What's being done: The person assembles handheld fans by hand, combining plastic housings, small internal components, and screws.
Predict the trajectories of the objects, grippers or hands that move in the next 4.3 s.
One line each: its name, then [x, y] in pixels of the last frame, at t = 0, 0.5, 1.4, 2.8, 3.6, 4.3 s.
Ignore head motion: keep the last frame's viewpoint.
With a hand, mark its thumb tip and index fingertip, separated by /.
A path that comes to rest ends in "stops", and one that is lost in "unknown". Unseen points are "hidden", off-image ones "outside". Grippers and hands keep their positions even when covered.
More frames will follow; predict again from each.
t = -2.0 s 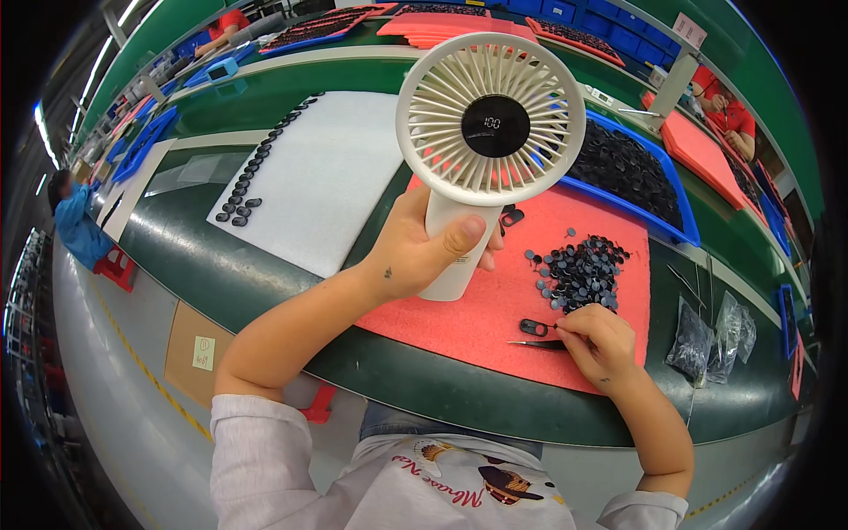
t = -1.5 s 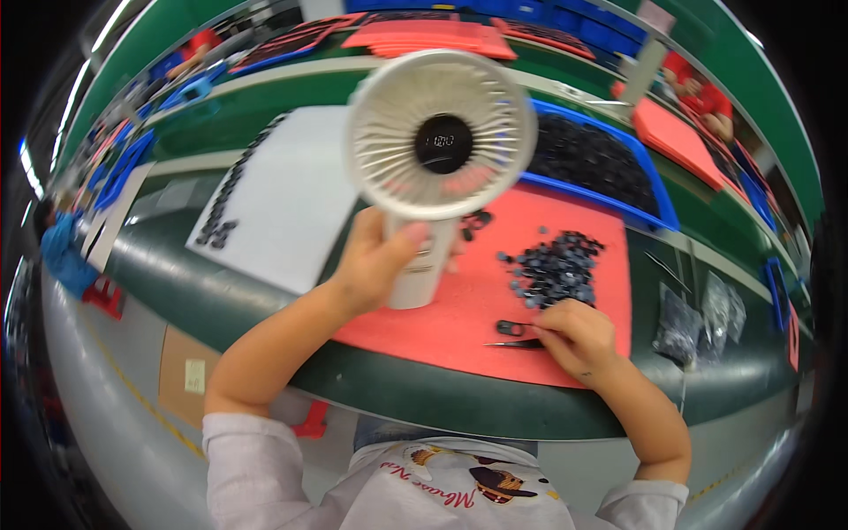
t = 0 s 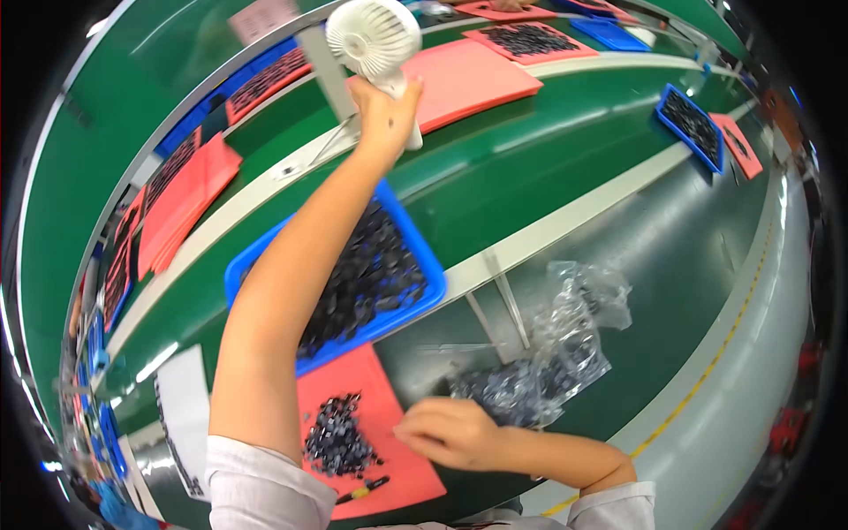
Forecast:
white handheld fan: [380, 64] [407, 38] [392, 25] [402, 34] [407, 32] [412, 42]
left hand: [423, 83]/[372, 79] [439, 48]/[386, 49] [420, 55]/[388, 51] [423, 66]/[407, 65] [427, 60]/[372, 50] [378, 492]/[383, 469]
right hand: [406, 436]/[402, 427] [458, 420]/[461, 406] [469, 419]/[458, 401] [467, 421]/[452, 409] [476, 414]/[465, 403] [420, 496]/[412, 493]

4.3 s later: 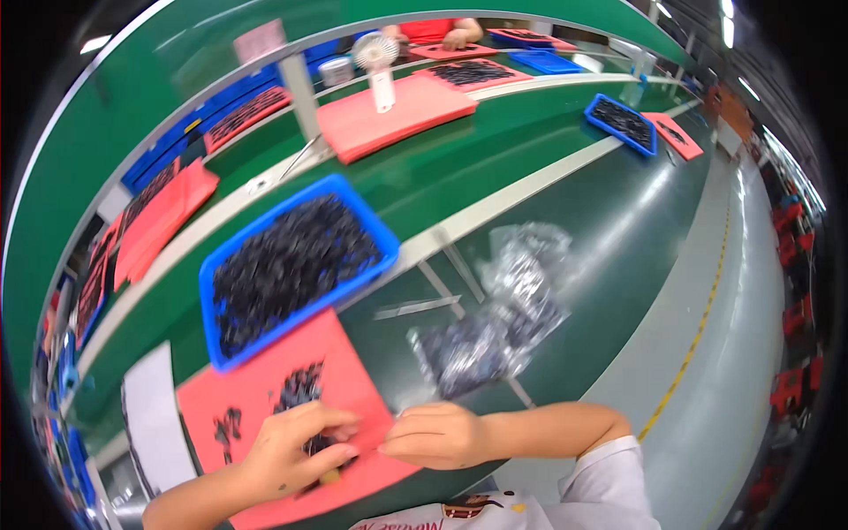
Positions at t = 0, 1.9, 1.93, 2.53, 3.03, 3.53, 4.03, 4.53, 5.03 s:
small black oval plastic housing: hidden [233, 449] [235, 447] [284, 446] [287, 452] [287, 460] [281, 460] stops
left hand: [349, 453]/[353, 423] [230, 457]/[231, 447] [231, 456]/[231, 446] [287, 456]/[277, 443] [288, 458]/[285, 448] [286, 466]/[283, 455] [278, 468]/[274, 460] stops
right hand: [397, 455]/[386, 447] [315, 495]/[308, 495] [315, 495]/[308, 495] [310, 472]/[296, 481] [301, 456]/[289, 463] [301, 464]/[288, 467] [295, 460]/[286, 459] stops

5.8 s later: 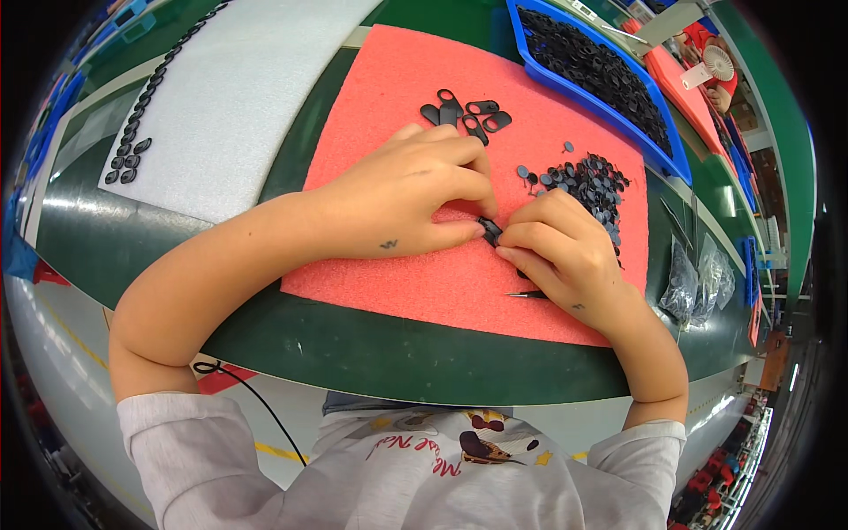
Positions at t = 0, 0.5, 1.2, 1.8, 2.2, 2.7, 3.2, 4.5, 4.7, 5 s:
left hand: [461, 229]/[476, 216] [460, 235]/[475, 223] [456, 234]/[466, 227] [446, 233]/[461, 226] [444, 233]/[459, 224] [448, 234]/[464, 224] [450, 233]/[463, 224] [653, 155]/[643, 137] [710, 126]/[695, 111] [691, 88]/[666, 57]
right hand: [508, 252]/[510, 242] [506, 261]/[509, 245] [510, 256]/[503, 237] [516, 260]/[502, 240] [510, 257]/[500, 239] [510, 255]/[503, 240] [507, 254]/[497, 239] [708, 306]/[711, 297] [697, 289]/[703, 289] [676, 329]/[685, 321]

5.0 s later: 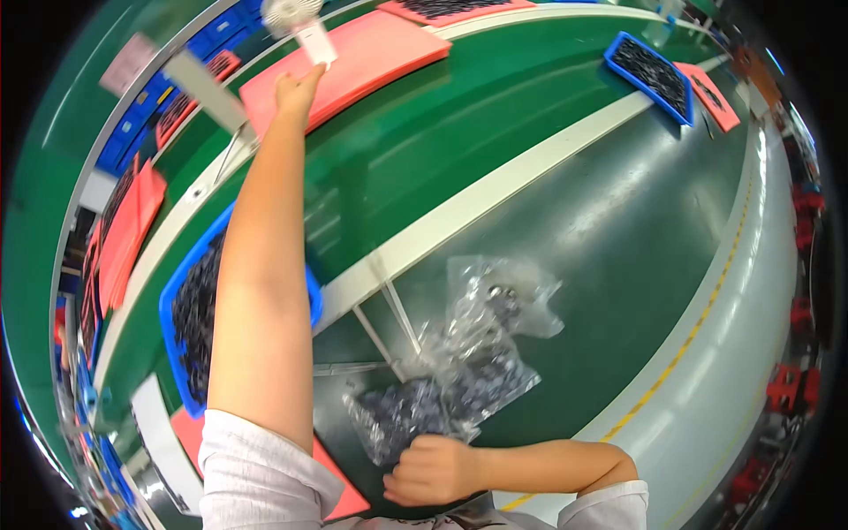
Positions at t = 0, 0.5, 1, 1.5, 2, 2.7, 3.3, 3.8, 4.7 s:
white handheld fan: [302, 24] [286, 24] [318, 64] outside outside outside [194, 527] stops
left hand: [321, 64]/[283, 73] [318, 22]/[267, 30] [328, 75]/[340, 74] outside/[238, 516] outside outside/[210, 505] outside/[220, 503] outside/[221, 501] outside/[238, 517]
right hand: [388, 490]/[391, 482] [392, 478]/[391, 468] [390, 474]/[395, 466] [395, 469]/[395, 472] [259, 518]/[250, 513] [258, 524]/[251, 501] [266, 522]/[263, 498] stops

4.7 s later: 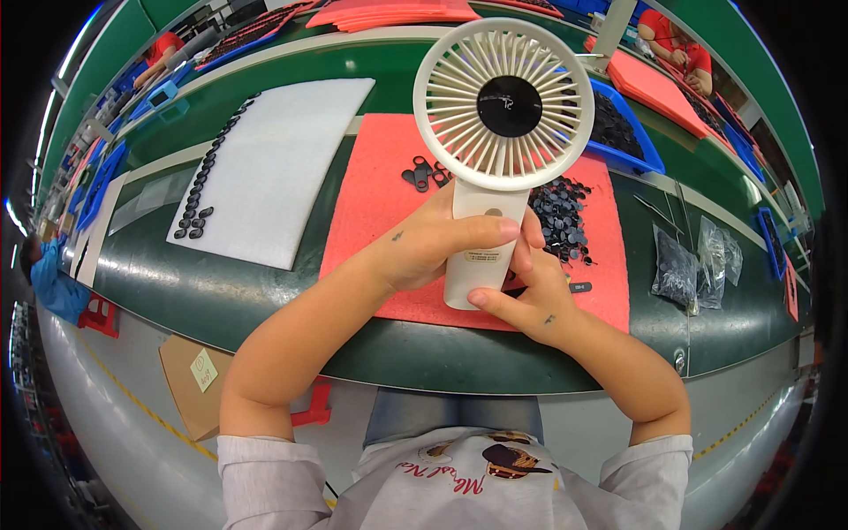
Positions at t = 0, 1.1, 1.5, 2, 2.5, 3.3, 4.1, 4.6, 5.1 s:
white handheld fan: [498, 159] [506, 167] [506, 166] [510, 172] [527, 141] [518, 147] [494, 167] [513, 171] [516, 174]
left hand: [510, 234]/[537, 229] [512, 254]/[542, 224] [514, 253]/[543, 213] [512, 263]/[540, 233] [535, 215]/[523, 165] [526, 203]/[517, 176] [501, 235]/[503, 192] [502, 248]/[519, 214] [499, 249]/[518, 214]
right hand: [467, 302]/[476, 265] [465, 301]/[473, 265] [464, 303]/[474, 267] [462, 304]/[474, 259] [481, 274]/[484, 245] [475, 276]/[486, 261] [471, 292]/[478, 242] [469, 293]/[475, 232] [470, 291]/[476, 244]

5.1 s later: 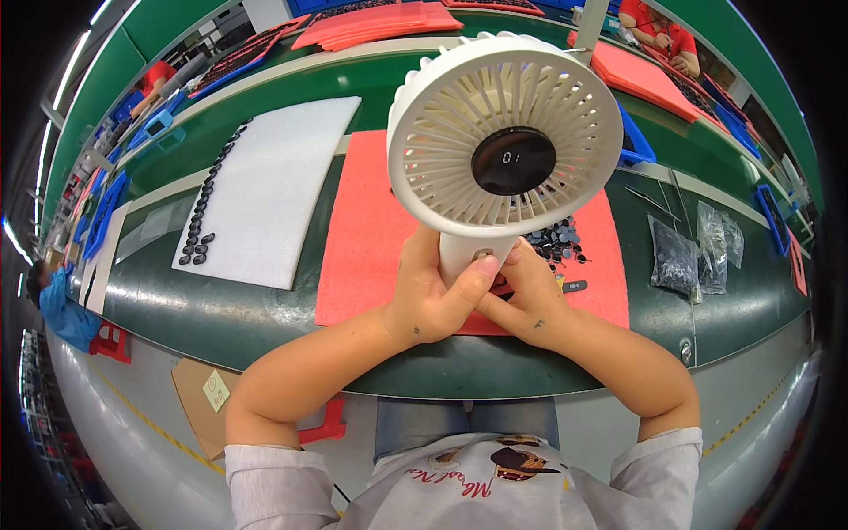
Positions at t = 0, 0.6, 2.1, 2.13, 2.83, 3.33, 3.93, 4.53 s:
white handheld fan: [496, 182] [499, 172] [493, 170] [493, 170] [462, 165] [511, 163] [445, 159] [449, 155]
left hand: [481, 257]/[500, 221] [484, 249]/[495, 208] [490, 251]/[489, 198] [490, 251]/[489, 198] [494, 253]/[475, 193] [493, 226]/[481, 153] [479, 196]/[472, 177] [486, 216]/[459, 167]
right hand: [461, 299]/[464, 253] [461, 297]/[465, 235] [461, 298]/[464, 244] [461, 297]/[464, 245] [459, 291]/[476, 224] [571, 239]/[502, 275] [538, 206]/[462, 253] [483, 314]/[475, 239]

